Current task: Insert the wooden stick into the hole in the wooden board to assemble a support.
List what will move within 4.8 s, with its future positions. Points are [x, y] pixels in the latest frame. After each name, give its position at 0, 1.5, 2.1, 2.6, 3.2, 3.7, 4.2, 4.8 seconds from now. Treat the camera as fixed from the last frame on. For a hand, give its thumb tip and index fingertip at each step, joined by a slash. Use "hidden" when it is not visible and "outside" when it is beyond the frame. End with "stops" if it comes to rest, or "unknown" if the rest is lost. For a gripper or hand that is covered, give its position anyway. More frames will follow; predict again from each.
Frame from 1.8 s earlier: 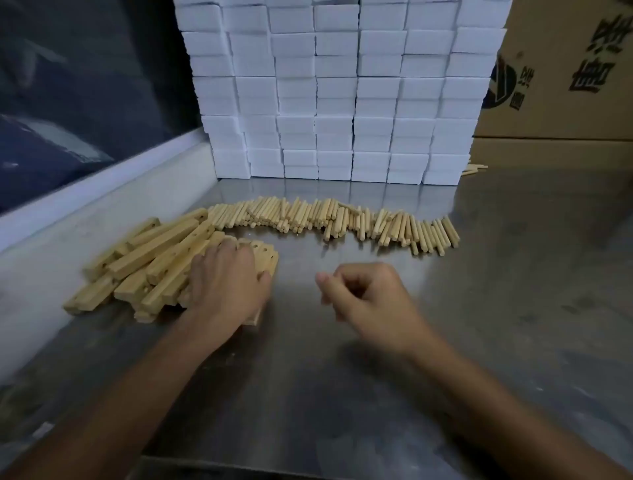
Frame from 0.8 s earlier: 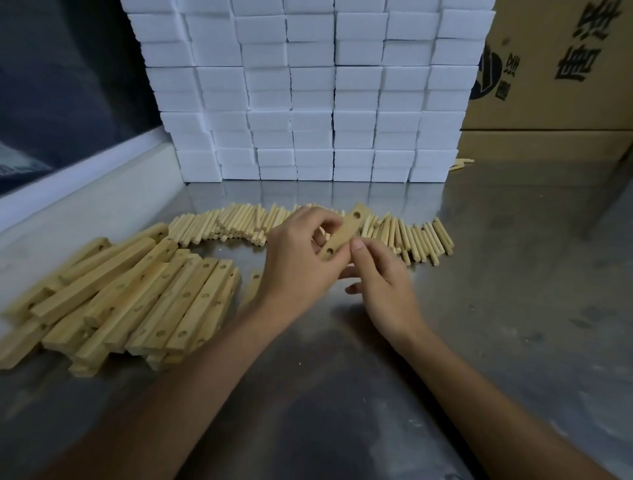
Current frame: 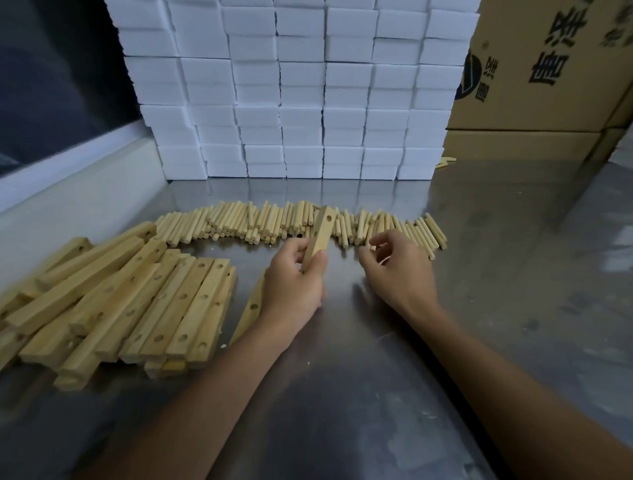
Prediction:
wooden board with holes: [315, 252] [306, 244] [311, 256] [308, 258] [311, 257] [309, 259] [314, 257] [303, 268]
thin wooden stick: hidden [362, 231] [376, 249] [379, 234] [365, 237] [361, 245] [367, 239] [336, 209]
left hand: [319, 247]/[321, 246] [307, 237]/[309, 240] [315, 241]/[315, 253] [311, 242]/[314, 247] [318, 244]/[321, 243] [323, 251]/[320, 245] [329, 247]/[325, 246] [309, 241]/[319, 247]
right hand: [362, 245]/[368, 244] [359, 231]/[361, 258] [356, 230]/[371, 265] [356, 227]/[358, 232] [348, 234]/[343, 227] [351, 238]/[352, 239] [351, 233]/[347, 235] [351, 234]/[353, 221]

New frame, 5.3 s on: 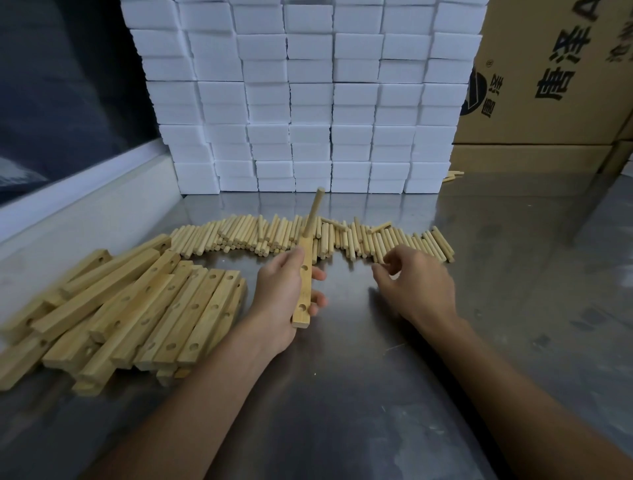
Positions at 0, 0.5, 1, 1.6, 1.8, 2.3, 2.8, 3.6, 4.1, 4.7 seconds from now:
wooden board with holes: [304, 278] [308, 278] [307, 276] [307, 272] [309, 269] [311, 268] [328, 272] [332, 276] [331, 276] [333, 283]
thin wooden stick: [314, 213] [315, 212] [315, 210] [323, 211] [323, 210] [316, 205] [342, 211] [353, 220] [354, 220] [337, 219]
thin wooden stick: hidden [384, 253] [401, 246] [417, 245] [408, 244] [404, 243] [367, 249] [349, 246] [347, 245] [356, 249]
left hand: [300, 250]/[312, 255] [312, 267]/[320, 259] [310, 262]/[318, 255] [310, 259]/[319, 254] [312, 259]/[321, 257] [319, 267]/[325, 259] [334, 272]/[347, 265] [342, 276]/[354, 271] [339, 276]/[352, 271] [330, 270]/[345, 260]
right hand: [376, 260]/[384, 261] [395, 261]/[396, 269] [403, 247]/[400, 251] [415, 227]/[413, 234] [404, 223]/[401, 239] [383, 239]/[384, 236] [349, 253]/[342, 253] [336, 253]/[335, 261] [331, 251]/[341, 266] [339, 257]/[337, 265]

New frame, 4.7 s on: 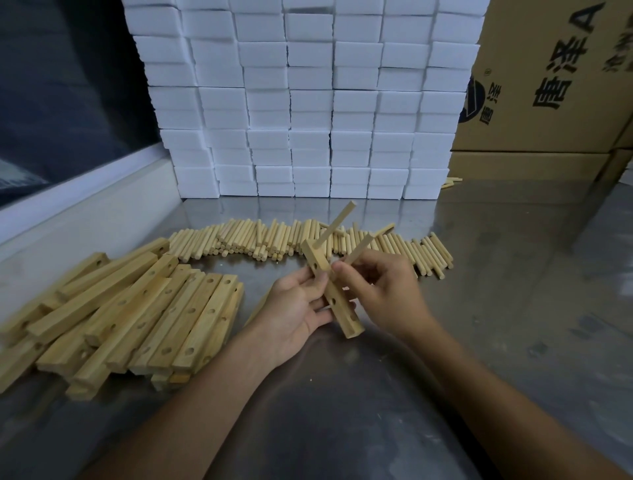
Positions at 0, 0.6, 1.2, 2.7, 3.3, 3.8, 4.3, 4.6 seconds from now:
wooden board with holes: [330, 288] [321, 284] [286, 270] [291, 270] [284, 276] [286, 278] [289, 279] [294, 280]
thin wooden stick: [334, 225] [309, 225] [271, 215] [279, 211] [280, 198] [288, 206] [292, 214] [299, 220]
thin wooden stick: [353, 254] [332, 254] [293, 244] [299, 236] [279, 232] [286, 235] [292, 240] [300, 244]
thin wooden stick: hidden hidden hidden [356, 277] [361, 269] [352, 266] [320, 277] [318, 278]
left hand: [328, 275]/[343, 265] [319, 268]/[330, 260] [278, 260]/[288, 256] [283, 255]/[298, 258] [281, 250]/[295, 254] [281, 253]/[296, 259] [282, 255]/[305, 264] [284, 258]/[306, 268]
right hand: [336, 263]/[334, 270] [331, 262]/[329, 270] [354, 251]/[352, 257] [378, 240]/[369, 253] [364, 266]/[348, 256] [330, 264]/[323, 279] [311, 276]/[304, 281] [305, 281]/[304, 284]

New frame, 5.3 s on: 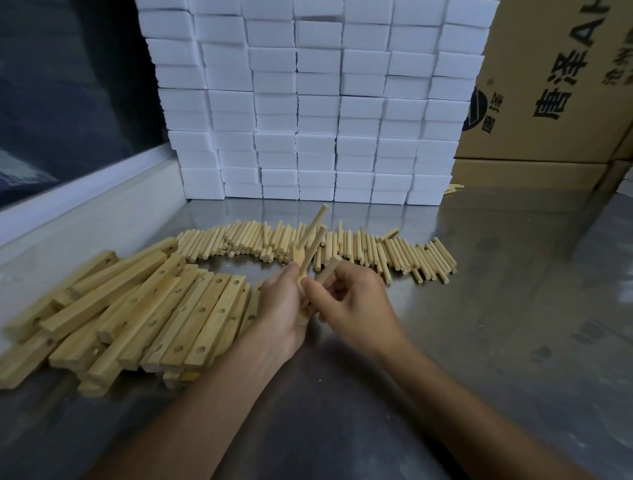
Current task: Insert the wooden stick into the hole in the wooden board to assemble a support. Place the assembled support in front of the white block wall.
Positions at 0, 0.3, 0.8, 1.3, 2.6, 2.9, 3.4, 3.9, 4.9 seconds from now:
wooden board with holes: [301, 280] [299, 281] [298, 276] [302, 269] [312, 207] [302, 202] stops
thin wooden stick: [313, 227] [311, 227] [302, 221] [293, 212] [291, 173] [281, 178] [279, 183] stops
thin wooden stick: [313, 249] [312, 250] [315, 243] [322, 237] [318, 181] [303, 181] [302, 186] stops
thin wooden stick: [324, 276] [326, 276] [339, 268] [358, 258] [348, 185] [327, 179] [324, 185] stops
left hand: [293, 264]/[308, 266] [291, 265]/[305, 265] [292, 259]/[309, 265] [299, 258]/[303, 259] [322, 288]/[315, 278] [325, 289]/[318, 268] [326, 292]/[319, 267] [324, 287]/[318, 274] [313, 287]/[318, 271]
right hand: [306, 278]/[316, 295] [310, 276]/[320, 296] [324, 264]/[324, 279] [331, 276]/[333, 282] [336, 206]/[339, 213] [320, 198]/[326, 201] [324, 201]/[325, 202] [331, 200]/[330, 196] [354, 251]/[348, 252]

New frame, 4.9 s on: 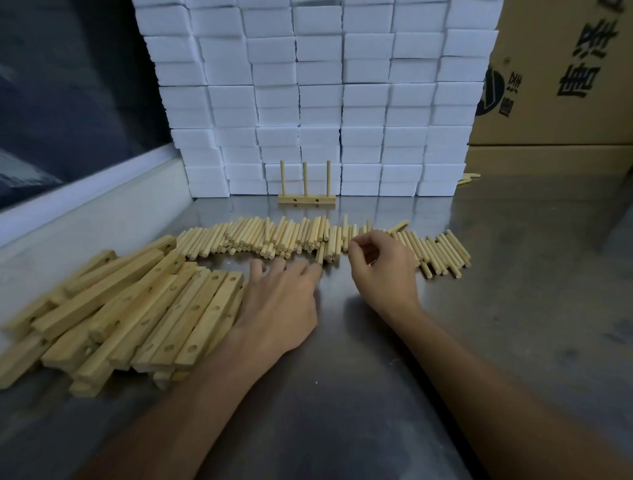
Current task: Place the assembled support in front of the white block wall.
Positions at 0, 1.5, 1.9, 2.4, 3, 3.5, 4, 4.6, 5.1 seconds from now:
wooden board with holes: hidden [292, 255] [281, 257] [274, 267] [275, 272] [263, 274] [269, 272] [267, 272] [278, 271]
thin wooden stick: hidden hidden hidden hidden [345, 247] [331, 239] [323, 244] [320, 242] [334, 235]
left hand: [313, 284]/[319, 266] [288, 241]/[295, 226] [283, 238]/[285, 229] [278, 244]/[286, 247] [283, 250]/[292, 254] [292, 249]/[287, 256] [298, 251]/[296, 253] [290, 251]/[293, 252] [291, 240]/[302, 236]
right hand: [356, 245]/[350, 246] [326, 250]/[324, 259] [350, 247]/[356, 240] [319, 262]/[329, 247] [336, 261]/[346, 266] [363, 226]/[358, 237] [347, 231]/[345, 240] [347, 225]/[337, 234] [329, 224]/[315, 233]

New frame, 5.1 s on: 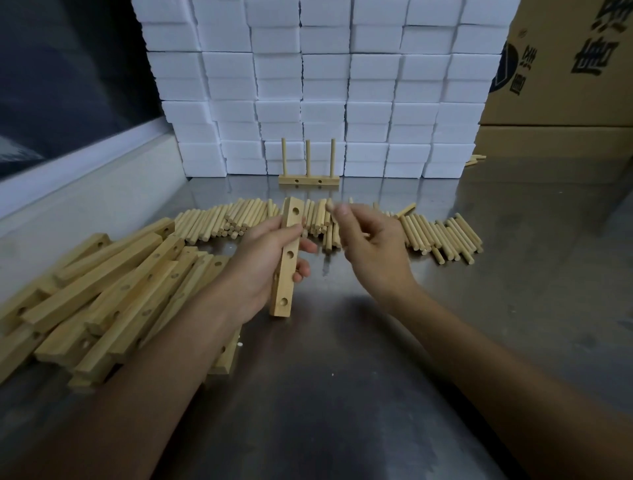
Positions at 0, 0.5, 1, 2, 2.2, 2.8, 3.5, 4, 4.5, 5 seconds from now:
wooden board with holes: [287, 257] [287, 256] [298, 260] [300, 269] [298, 268] [295, 271] [295, 272] [297, 272] [301, 281] [302, 284]
thin wooden stick: [348, 220] [337, 224] [351, 215] [306, 199] [300, 199] [305, 204] [305, 206] [296, 205] [299, 213] [302, 217]
thin wooden stick: hidden hidden hidden hidden [355, 232] [360, 232] [414, 222] [392, 221] [347, 227] [323, 240]
left hand: [300, 224]/[312, 220] [307, 229]/[316, 204] [313, 230]/[325, 224] [296, 234]/[307, 237] [293, 235]/[302, 238] [292, 238]/[301, 242] [292, 238]/[301, 243] [290, 239]/[300, 245] [295, 252]/[306, 255] [298, 256]/[314, 256]
right hand: [343, 207]/[327, 217] [330, 219]/[326, 210] [325, 213]/[332, 212] [346, 225]/[349, 225] [356, 240]/[372, 238] [367, 235]/[375, 244] [424, 197]/[406, 195] [393, 214]/[383, 207] [331, 226]/[323, 243] [300, 252]/[300, 257]

